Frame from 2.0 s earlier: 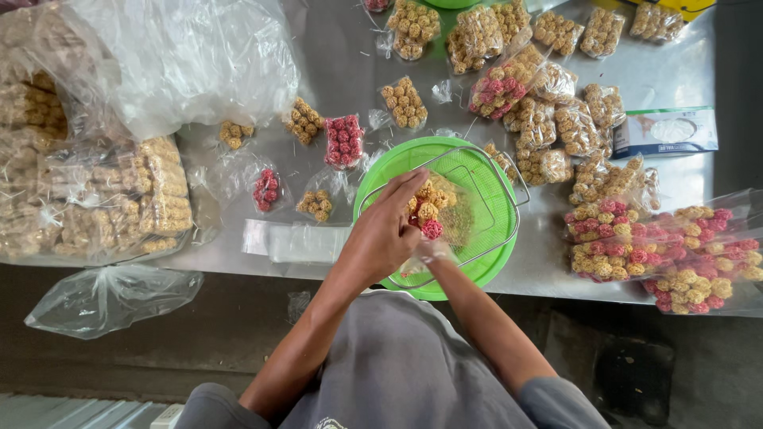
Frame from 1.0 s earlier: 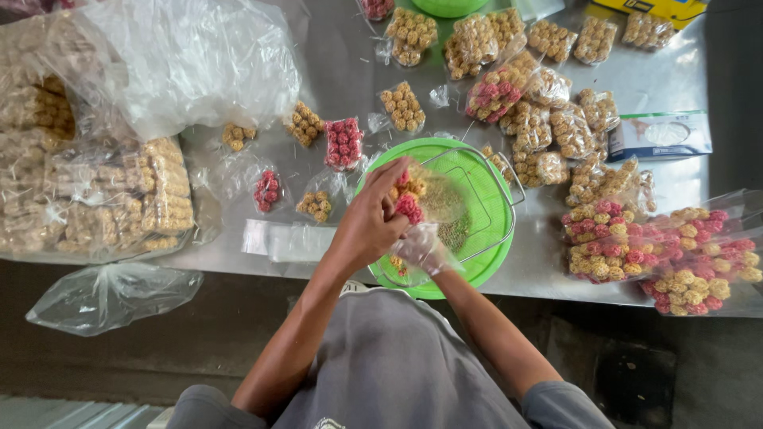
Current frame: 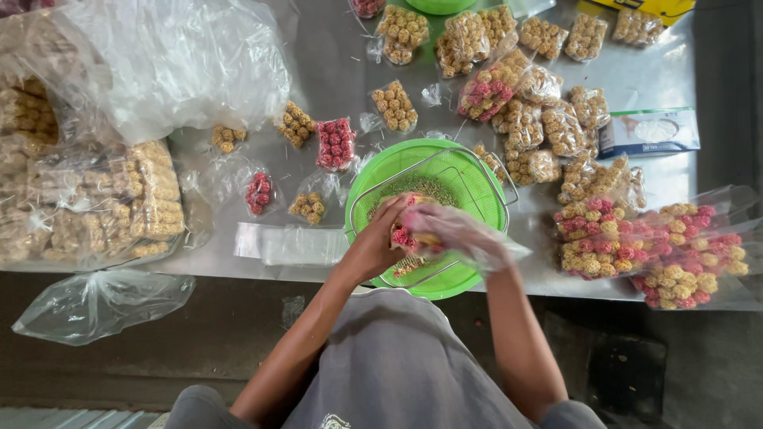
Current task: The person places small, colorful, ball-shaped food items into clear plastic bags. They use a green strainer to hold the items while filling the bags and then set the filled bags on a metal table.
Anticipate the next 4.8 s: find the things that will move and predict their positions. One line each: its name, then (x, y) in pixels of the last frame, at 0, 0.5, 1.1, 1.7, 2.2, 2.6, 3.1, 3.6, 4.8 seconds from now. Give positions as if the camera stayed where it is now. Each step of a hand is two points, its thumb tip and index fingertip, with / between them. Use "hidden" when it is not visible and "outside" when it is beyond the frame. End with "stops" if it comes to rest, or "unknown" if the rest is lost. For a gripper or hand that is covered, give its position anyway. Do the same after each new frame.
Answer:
clear bag of mixed pink and tan balls: (411, 228) (409, 220) (430, 226) (523, 105) (496, 91) (496, 91) hidden hidden hidden
small loose bag of pink balls: (259, 192) (259, 192) (259, 192) (259, 192) (259, 192) (259, 192) (244, 175) (259, 145) (396, 226)
small loose bag of tan balls: (308, 207) (308, 207) (308, 207) (308, 207) (308, 207) (308, 207) (268, 172) (280, 143) (416, 227)
left hand: (407, 253)/(405, 194) (384, 236)/(391, 196) (410, 240)/(419, 197) (348, 232)/(337, 207) (315, 231)/(307, 221) (325, 195)/(311, 187) (273, 186)/(267, 186) (293, 176)/(292, 174) (425, 235)/(424, 234)
right hand: (416, 222)/(410, 218) (409, 244)/(407, 237) (427, 257)/(432, 235) (542, 119)/(543, 115) (511, 135)/(515, 134) (407, 141)/(411, 141) (354, 153)/(364, 146) (339, 176)/(347, 150) (443, 230)/(448, 226)

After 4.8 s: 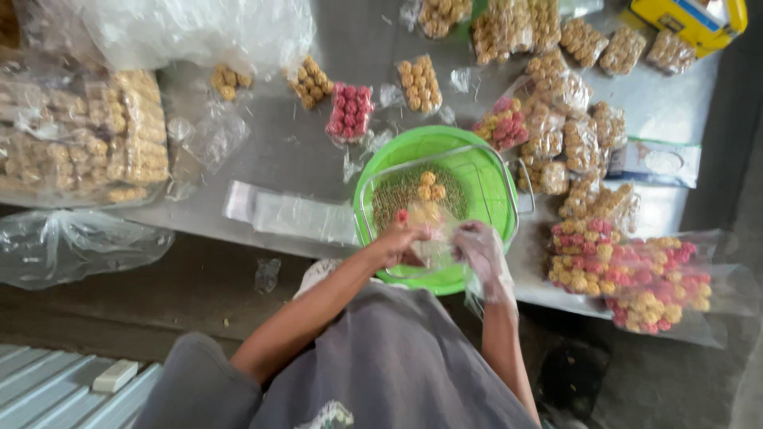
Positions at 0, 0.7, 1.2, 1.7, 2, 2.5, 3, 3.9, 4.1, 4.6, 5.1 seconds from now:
rectangular packet of pink balls: (349, 112) (349, 112) (349, 112) (348, 101) (341, 110) (405, 185) (398, 207) (407, 271) (418, 244) (419, 256) (425, 241)
rectangular packet of tan balls: (310, 82) (310, 82) (310, 82) (310, 82) (304, 94) (318, 103) (377, 168) (410, 232) (410, 240) (412, 259) (413, 274)
left hand: (430, 235)/(426, 232) (412, 216)/(416, 221) outside (127, 26)/(133, 24) (308, 92)/(284, 100) (320, 112)/(303, 104) (367, 180)/(366, 166) (409, 259)/(412, 238) (418, 245)/(419, 232) (419, 237)/(412, 251) (427, 236)/(425, 248)
right hand: (454, 235)/(457, 231) (446, 222)/(447, 222) (362, 164)/(358, 155) (320, 108)/(357, 75) (321, 112)/(346, 93) (416, 187)/(415, 181) (406, 220)/(406, 190) (413, 239)/(414, 214) (437, 230)/(434, 219) (438, 251)/(428, 241) (445, 257)/(433, 261)

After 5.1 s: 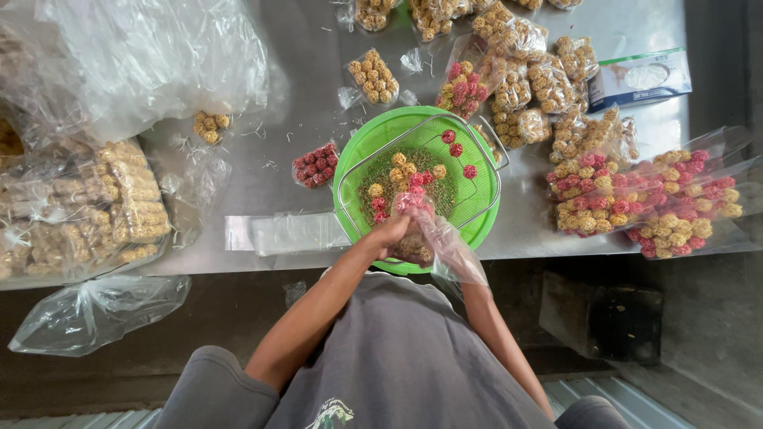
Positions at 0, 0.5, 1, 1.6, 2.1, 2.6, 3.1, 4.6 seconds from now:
rectangular packet of pink balls: (414, 214) (416, 188) (404, 198) (412, 214) (410, 223) (238, 173) hidden hidden
rectangular packet of tan balls: (412, 248) (428, 220) (432, 214) (437, 207) (417, 247) (248, 196) hidden hidden
left hand: (412, 208)/(418, 222) (417, 200)/(414, 205) (417, 202)/(419, 215) (422, 230)/(425, 225) (419, 233)/(423, 230) (250, 194)/(251, 183) (42, 85)/(34, 88) (234, 221)/(220, 228)
right hand: (426, 220)/(422, 229) (438, 207)/(439, 206) (438, 216)/(436, 217) (423, 210)/(417, 213) (427, 209)/(420, 210) (265, 175)/(272, 161) (79, 88)/(60, 86) (325, 198)/(326, 195)

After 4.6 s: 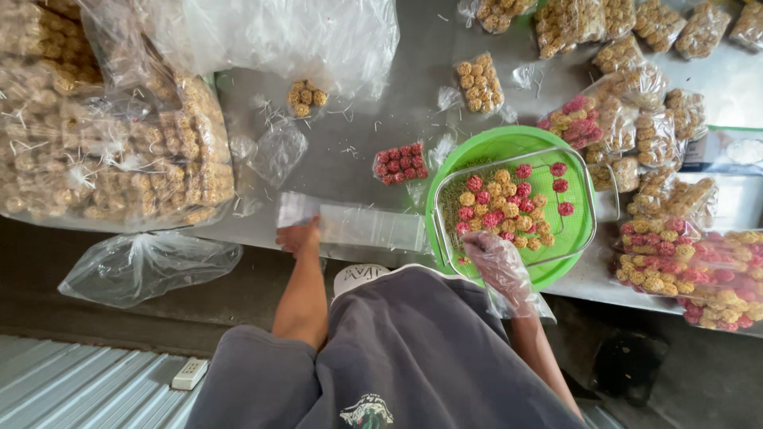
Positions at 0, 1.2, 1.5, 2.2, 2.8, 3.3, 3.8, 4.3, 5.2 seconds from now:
clear plastic packaging bag: (352, 224) (514, 234) (539, 268) (555, 284) (553, 278) (566, 286) (565, 278) (577, 266) (552, 248)
left hand: (314, 220)/(297, 224) (538, 251)/(526, 222) (593, 273)/(595, 259) (643, 310)/(669, 305) (642, 297)/(642, 289) (649, 301)/(659, 291) (644, 294)/(659, 270) (641, 290)/(653, 269) (617, 276)/(637, 259)
right hand: (467, 245)/(465, 239) (597, 276)/(583, 272) (632, 297)/(632, 284) (653, 316)/(656, 302) (653, 327)/(662, 314) (694, 333)/(708, 314) (696, 324)/(708, 310) (693, 306)/(686, 288) (637, 285)/(658, 256)

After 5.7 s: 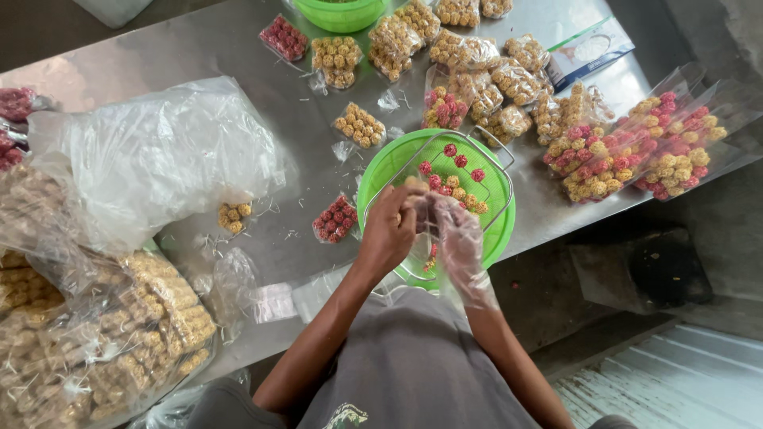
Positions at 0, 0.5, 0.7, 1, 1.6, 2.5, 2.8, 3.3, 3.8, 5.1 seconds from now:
clear plastic packaging bag: (421, 220) (422, 202) (429, 192) (434, 186) (416, 217) (406, 217) (407, 214) (405, 220) (385, 225) (386, 224)
left hand: (410, 209)/(423, 198) (406, 199)/(413, 197) (407, 201)/(413, 180) (391, 206)/(415, 161) (421, 248)/(439, 206) (394, 254)/(385, 186) (399, 252)/(387, 186) (413, 246)/(392, 188) (358, 247)/(361, 197) (373, 249)/(368, 197)
right hand: (437, 205)/(428, 196) (437, 206)/(431, 204) (431, 209)/(432, 207) (461, 201)/(462, 202) (425, 234)/(419, 229) (422, 230)/(416, 198) (435, 207)/(439, 175) (430, 213)/(434, 183) (402, 275)/(411, 232) (392, 235)/(402, 206)

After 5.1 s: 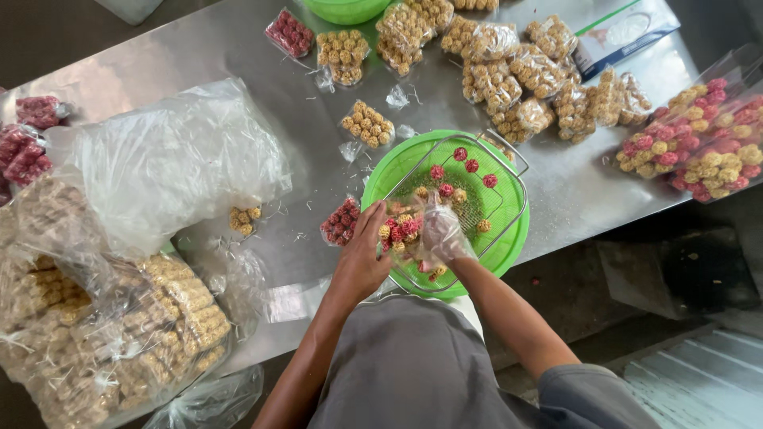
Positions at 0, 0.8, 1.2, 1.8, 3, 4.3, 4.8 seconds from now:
clear plastic packaging bag: (401, 228) (407, 225) (406, 222) (411, 221) (414, 200) (410, 204) (411, 209)
left hand: (387, 254)/(382, 200) (393, 244)/(388, 191) (397, 246)/(388, 198) (405, 257)/(394, 197) (391, 236)/(395, 173) (388, 219)/(394, 177) (401, 240)/(400, 179)
right hand: (410, 230)/(421, 199) (431, 209)/(440, 183) (427, 271)/(426, 231) (430, 239)/(433, 218) (397, 242)/(392, 220) (433, 240)/(439, 214) (448, 203)/(452, 199)

